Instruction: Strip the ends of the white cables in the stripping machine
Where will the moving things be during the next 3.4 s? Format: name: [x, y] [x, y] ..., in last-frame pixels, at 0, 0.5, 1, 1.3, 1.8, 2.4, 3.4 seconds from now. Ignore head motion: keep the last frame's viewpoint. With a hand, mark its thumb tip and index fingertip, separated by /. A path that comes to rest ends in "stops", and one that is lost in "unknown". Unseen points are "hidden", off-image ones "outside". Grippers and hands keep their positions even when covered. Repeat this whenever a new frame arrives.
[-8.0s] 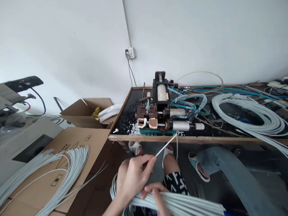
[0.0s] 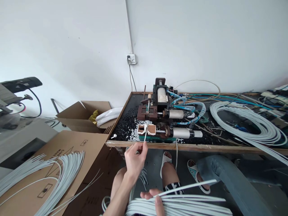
single white cable: [145, 139] [157, 162] hidden hidden hidden hidden hidden
single white cable: hidden hidden [157, 165] [142, 146] [145, 139] [145, 138] [159, 167]
left hand: [145, 142]/[146, 150] [148, 169]/[152, 168] [155, 177]/[156, 193] [143, 153]/[143, 165] [147, 143]/[146, 154] [147, 142]/[145, 154] [153, 168]/[154, 180]

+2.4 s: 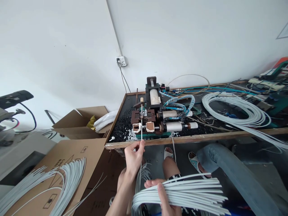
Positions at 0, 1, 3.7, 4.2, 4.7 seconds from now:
bundle of white cables: [171, 194] hidden hidden hidden [168, 208]
single white cable: [142, 137] [157, 162] hidden hidden hidden
single white cable: hidden hidden [142, 135] [155, 157] hidden
left hand: [144, 141]/[143, 152] [151, 163]/[154, 175] [142, 141]/[143, 145] [149, 163]/[151, 164] [152, 179]/[159, 171]

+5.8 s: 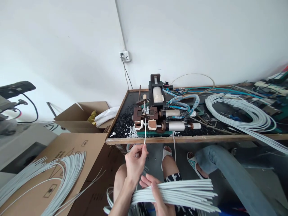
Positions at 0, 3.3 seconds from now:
left hand: [146, 146]/[146, 151] [145, 138]/[146, 149]
right hand: [153, 178]/[145, 177] [153, 184]/[147, 177]

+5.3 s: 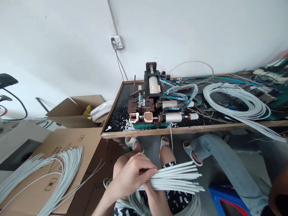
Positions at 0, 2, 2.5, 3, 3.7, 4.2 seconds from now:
bundle of white cables: [162, 181] hidden hidden [166, 184] [164, 177] [164, 174]
single white cable: hidden [139, 127] [141, 139] [149, 145] hidden hidden
single white cable: hidden hidden hidden hidden [166, 156] [161, 149]
left hand: [157, 168]/[159, 177] [139, 131]/[140, 139] [139, 146]/[140, 153] [146, 149]/[147, 147] [157, 163]/[158, 168] [154, 162]/[157, 166]

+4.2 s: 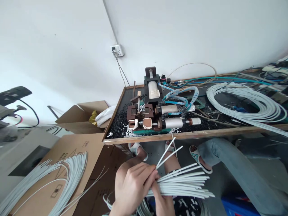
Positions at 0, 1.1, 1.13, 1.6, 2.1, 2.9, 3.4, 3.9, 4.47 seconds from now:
bundle of white cables: [166, 185] [171, 192] [172, 191] [171, 192] [167, 198] [165, 197] [168, 185] [168, 181] [168, 181]
single white cable: [162, 157] [140, 135] [140, 135] [139, 135] [143, 147] hidden hidden hidden hidden
single white cable: [170, 156] [177, 165] [177, 165] [178, 166] [169, 171] [162, 167] [140, 138] [140, 134] [139, 134]
left hand: [155, 172]/[158, 177] [141, 141]/[143, 152] [141, 141]/[143, 152] [140, 140]/[142, 152] [144, 157]/[146, 162] [153, 178]/[160, 182] [141, 145]/[143, 155] [142, 139]/[144, 149] [141, 139]/[143, 149]
right hand: [152, 180]/[148, 177] [161, 179]/[155, 178] [161, 178]/[155, 177] [161, 179]/[155, 178] [152, 186]/[147, 187] [146, 186]/[146, 181] [158, 171]/[153, 179] [159, 168]/[153, 180] [159, 167]/[152, 179]

